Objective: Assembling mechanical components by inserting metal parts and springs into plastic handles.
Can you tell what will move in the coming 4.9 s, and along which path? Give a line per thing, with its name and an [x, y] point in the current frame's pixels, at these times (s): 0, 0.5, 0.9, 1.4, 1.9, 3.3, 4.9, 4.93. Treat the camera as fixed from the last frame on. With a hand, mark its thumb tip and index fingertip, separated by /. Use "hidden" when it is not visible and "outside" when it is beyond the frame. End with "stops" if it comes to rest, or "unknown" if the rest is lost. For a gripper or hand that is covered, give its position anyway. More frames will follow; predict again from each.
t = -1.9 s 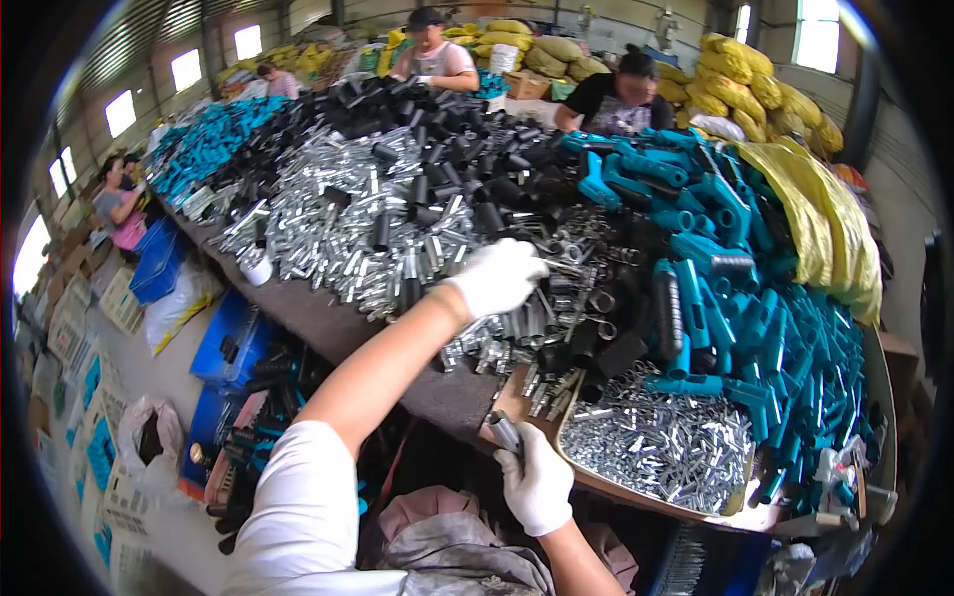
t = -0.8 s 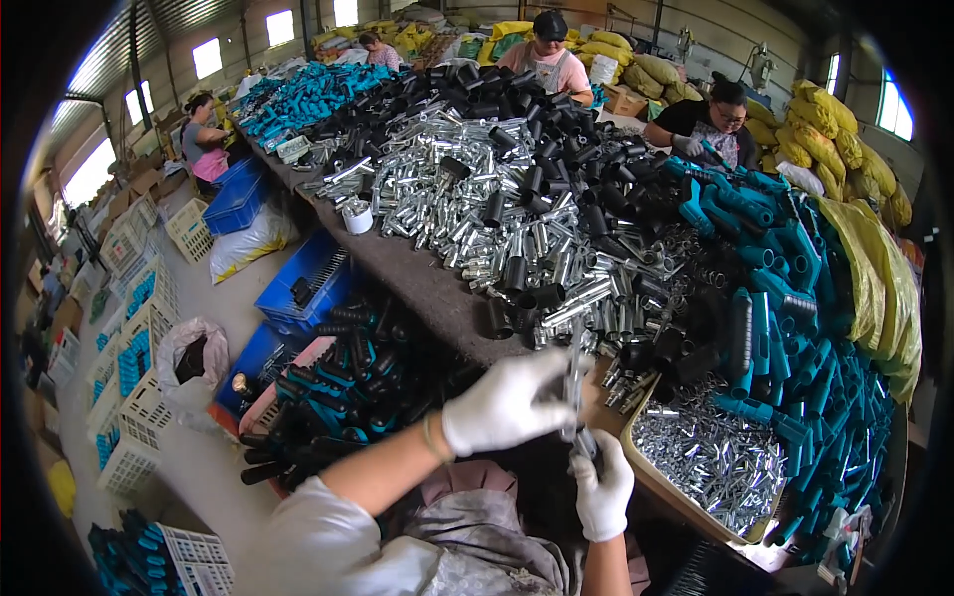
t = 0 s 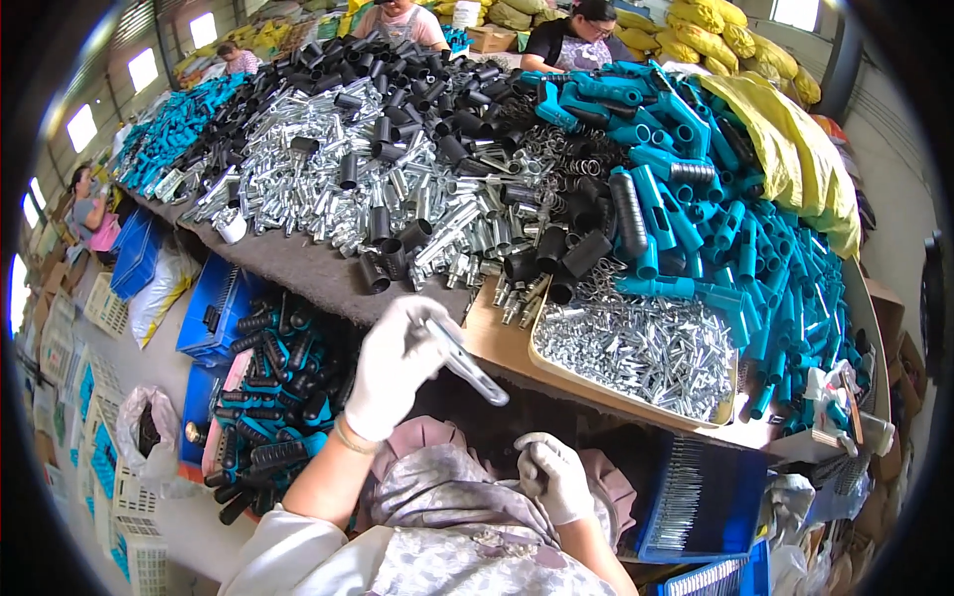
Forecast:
steel outer tube: [471, 372] [481, 395] [489, 412] [499, 432] [505, 493] [519, 488] [510, 439] [502, 435]
slotted steel insert: [444, 340] [474, 382] [498, 414] [525, 450] hidden [537, 490] [531, 422] [523, 419]
small coil spring: hidden [546, 312] [544, 400] [538, 466] hidden hidden hidden hidden
left hand: [446, 343]/[442, 316] [545, 339]/[537, 314] [530, 407]/[533, 382] [482, 402]/[480, 378] [511, 507]/[528, 483] [510, 498]/[517, 479] [511, 467]/[498, 435] [503, 464]/[492, 434]
right hand: [535, 445]/[517, 446] [532, 441]/[511, 442] [596, 423]/[547, 403] [556, 476]/[535, 462] [524, 486]/[508, 476] [731, 583]/[730, 581] [542, 476]/[537, 460] [534, 478]/[528, 461]

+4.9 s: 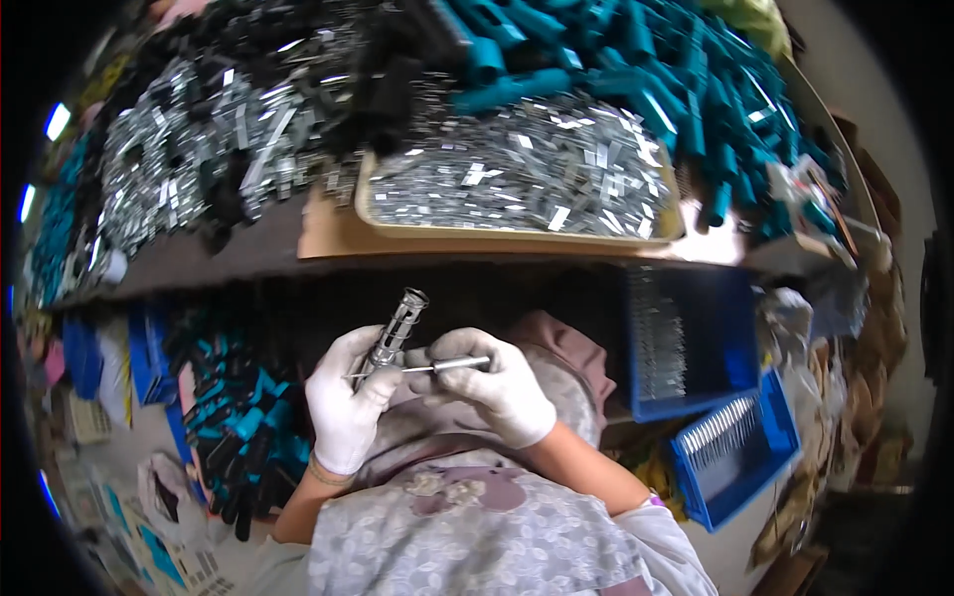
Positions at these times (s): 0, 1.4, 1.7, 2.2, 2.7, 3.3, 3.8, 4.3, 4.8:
steel outer tube: [394, 334] [405, 381] [409, 385] [416, 392] [428, 378] [404, 352] [410, 407] [405, 427] [415, 432]
slotted steel insert: [411, 305] [440, 362] [444, 368] [453, 380] [458, 365] [433, 330] [435, 404] hidden hidden
steel firing pin rod: [444, 365] [531, 336] [509, 348] [486, 370] [480, 353] hidden hidden hidden hidden
teal slotted plastic sleeve: [510, 92] [510, 92] [510, 92] [510, 92] [510, 92] [533, 87] [502, 389] [467, 412] [472, 422]
left hand: [405, 368]/[386, 336] [409, 398]/[396, 366] unknown
right hand: [448, 373]/[438, 352] [558, 335]/[556, 326] [518, 356]/[515, 344] [468, 387]/[476, 360] [474, 369]/[479, 339] [580, 88]/[563, 61] [523, 416]/[513, 363] [483, 426]/[467, 390] [488, 432]/[466, 385]

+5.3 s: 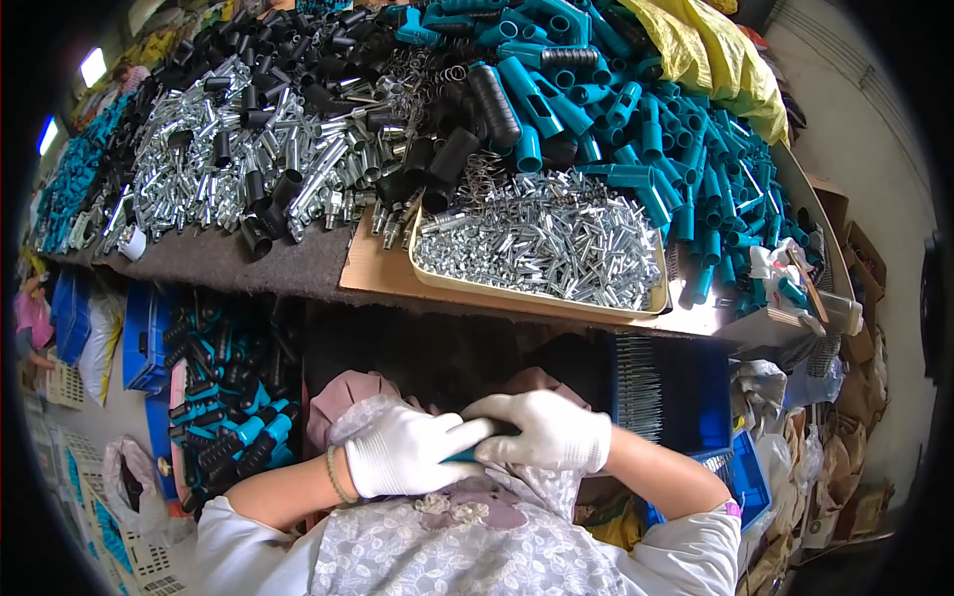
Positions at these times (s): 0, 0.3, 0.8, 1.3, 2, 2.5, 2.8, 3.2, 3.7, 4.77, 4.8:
teal slotted plastic sleeve: [468, 451] [481, 418] [455, 417] [440, 427] [444, 433] [433, 432] [437, 426] [458, 367] [453, 377] [429, 391] [430, 391]
small steel pin: hidden hidden [508, 359] [462, 426] hidden hidden hidden [465, 368] [461, 376] [451, 393] [451, 393]
left hand: [480, 470]/[483, 429] [466, 446]/[471, 402] [437, 437]/[442, 402] [448, 448]/[450, 407] [438, 451]/[444, 415] [422, 465]/[424, 414] [434, 459]/[439, 409] [427, 396]/[443, 347] [440, 405]/[438, 360] [428, 411]/[426, 329] [428, 411]/[425, 329]
right hand: [483, 453]/[471, 417] [566, 255]/[573, 249] [517, 361]/[522, 351] [466, 426]/[474, 415] [452, 449]/[474, 426] [450, 449]/[472, 414] [457, 442]/[466, 408] [484, 249]/[491, 238] [474, 257]/[489, 251] [450, 408]/[447, 367] [452, 412]/[445, 367]

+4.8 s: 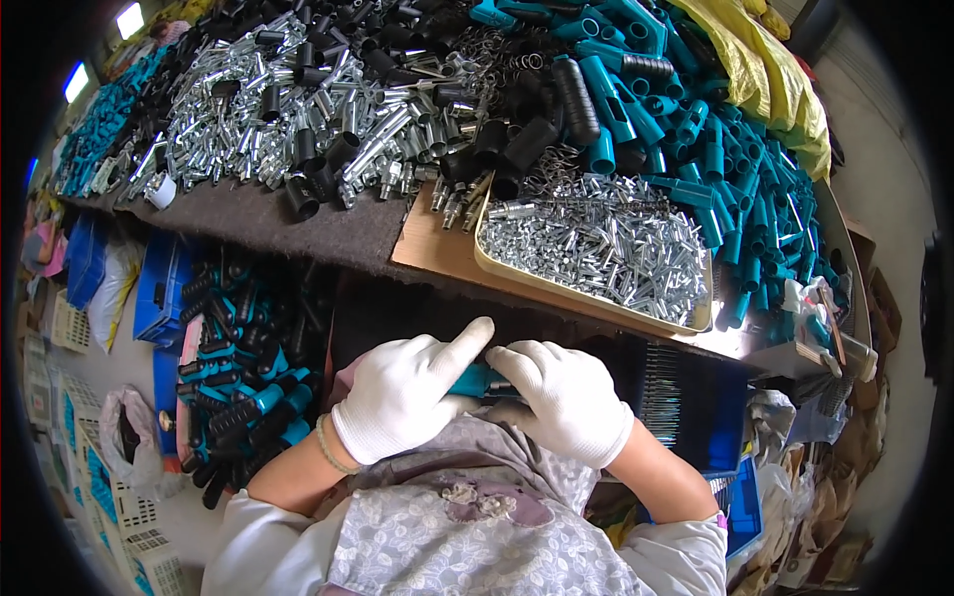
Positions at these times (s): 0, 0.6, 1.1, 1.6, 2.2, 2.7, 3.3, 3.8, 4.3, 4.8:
steel outer tube: hidden hidden hidden hidden [424, 407] [425, 404] [400, 406] [353, 399] [387, 409] [439, 444]
teal slotted plastic sleeve: [479, 381] [498, 370] [490, 379] [485, 364] [467, 331] [456, 319] [430, 327] [326, 325] [400, 329] [470, 402]
small steel pin: [499, 386] [506, 370] [498, 379] [490, 364] [461, 328] hidden hidden hidden hidden hidden
black rubber grip sleeve: [324, 186] [324, 186] [324, 186] [324, 186] [324, 186] [324, 186] [324, 186] [374, 227] [442, 282] [503, 348]
left hand: [470, 401]/[486, 318] [477, 399]/[481, 347] [470, 405]/[477, 363] [470, 395]/[469, 349] [446, 355]/[459, 328] [444, 347]/[455, 319] [422, 363]/[426, 325] [299, 325]/[334, 319] [378, 328]/[414, 334] [466, 385]/[491, 383]
right hand: [495, 405]/[497, 358] [524, 322]/[533, 307] [522, 250]/[530, 244] [517, 241]/[522, 231] [565, 238]/[565, 231] [515, 320]/[518, 303] [423, 340]/[438, 312] [327, 190]/[327, 171] [453, 275]/[473, 239] [517, 353]/[514, 302]

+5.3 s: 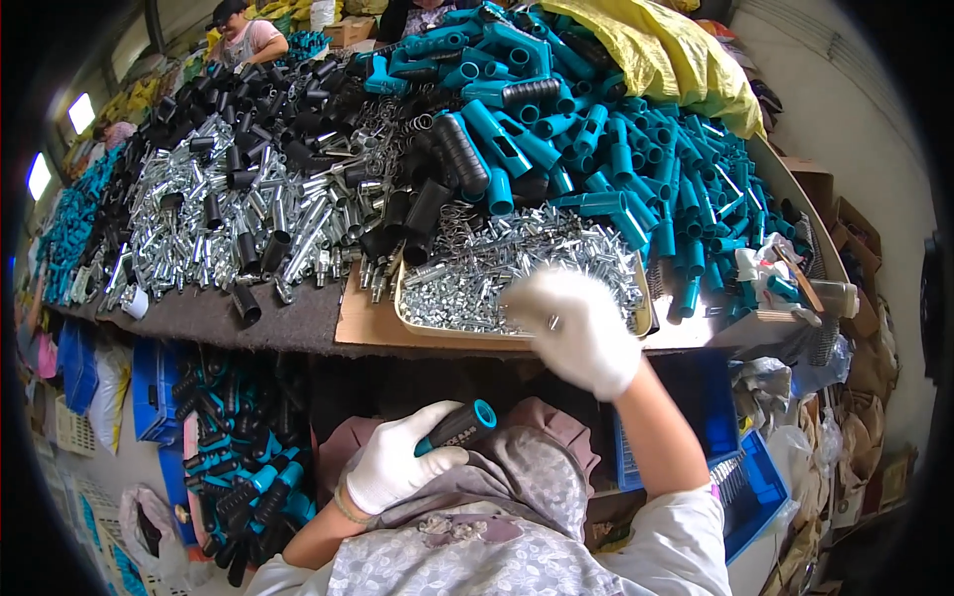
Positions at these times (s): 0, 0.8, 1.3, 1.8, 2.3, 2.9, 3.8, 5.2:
teal slotted plastic sleeve: [447, 432] [433, 424] [406, 402] [397, 425] [403, 455] [422, 498] [402, 440] [423, 482]
black rubber grip sleeve: [458, 426] [440, 419] [409, 396] [400, 420] [408, 451] [429, 494] [405, 437] [426, 480]
long coil spring: hidden hidden [449, 364] [439, 387] [454, 434] hidden hidden hidden
teal and black pistol handle: [461, 155] [461, 155] [459, 135] [524, 324] [523, 436] [500, 465] [479, 391] [495, 454]
left hand: [470, 457]/[458, 409] [456, 449]/[438, 399] [433, 433]/[411, 375] [422, 453]/[400, 399] [417, 484]/[402, 427] [423, 512]/[446, 479] [419, 460]/[409, 436] [422, 481]/[417, 470]
right hand: [517, 318]/[512, 307] [470, 390]/[465, 382] [450, 156]/[467, 117] [507, 349]/[517, 273] [523, 434]/[495, 412] [496, 497]/[452, 495] [555, 392]/[519, 364] [472, 411]/[467, 404]

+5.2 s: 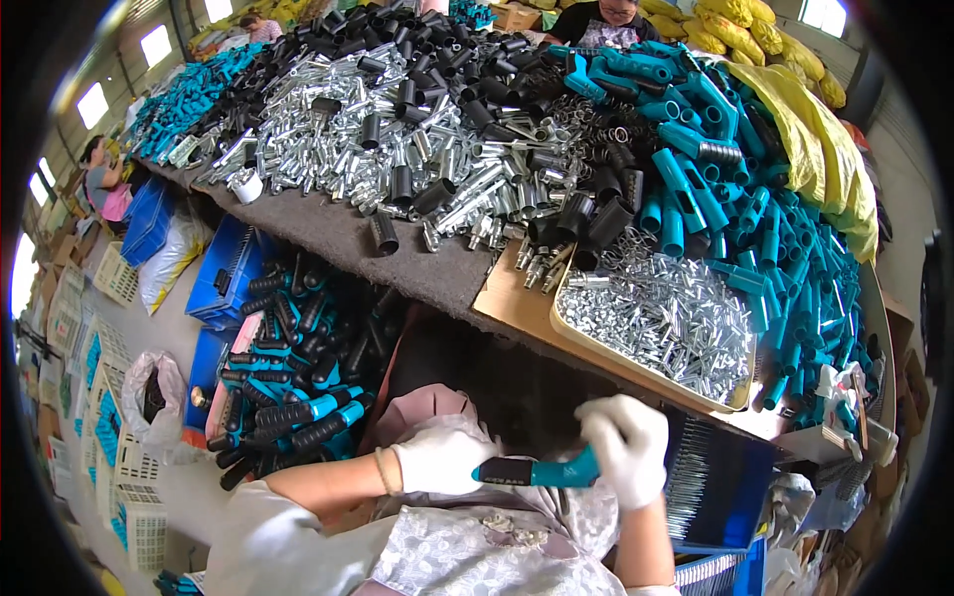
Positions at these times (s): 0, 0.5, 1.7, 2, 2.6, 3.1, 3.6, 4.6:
steel outer tube: hidden [531, 382] [531, 428] [542, 422] [533, 438] [523, 436] [628, 433] hidden
teal slotted plastic sleeve: [498, 471] [541, 426] [556, 448] [567, 447] [559, 459] [558, 462] [574, 445] hidden
black rubber grip sleeve: [505, 471] hidden hidden hidden hidden hidden [525, 454] [529, 459]
teal and black pistol handle: [578, 469] [552, 499] [629, 471] [646, 470] [641, 484] [643, 475] [474, 459] hidden
steel nozzle fitting: [429, 237] hidden [503, 394] [524, 397] [509, 419] [493, 410] [664, 418] hidden
left hand: [489, 469]/[488, 456] [454, 240]/[421, 228] [507, 418]/[518, 385] [524, 425]/[543, 390] [501, 440]/[518, 436] [498, 435]/[505, 407] [471, 482]/[507, 429] [525, 450]/[531, 422]
right hand: [586, 423]/[581, 415] [527, 448]/[527, 428] [533, 451]/[527, 429] [543, 447]/[543, 425] [532, 460]/[537, 435] [528, 462]/[541, 435] [681, 417]/[652, 409] [512, 413]/[508, 413]

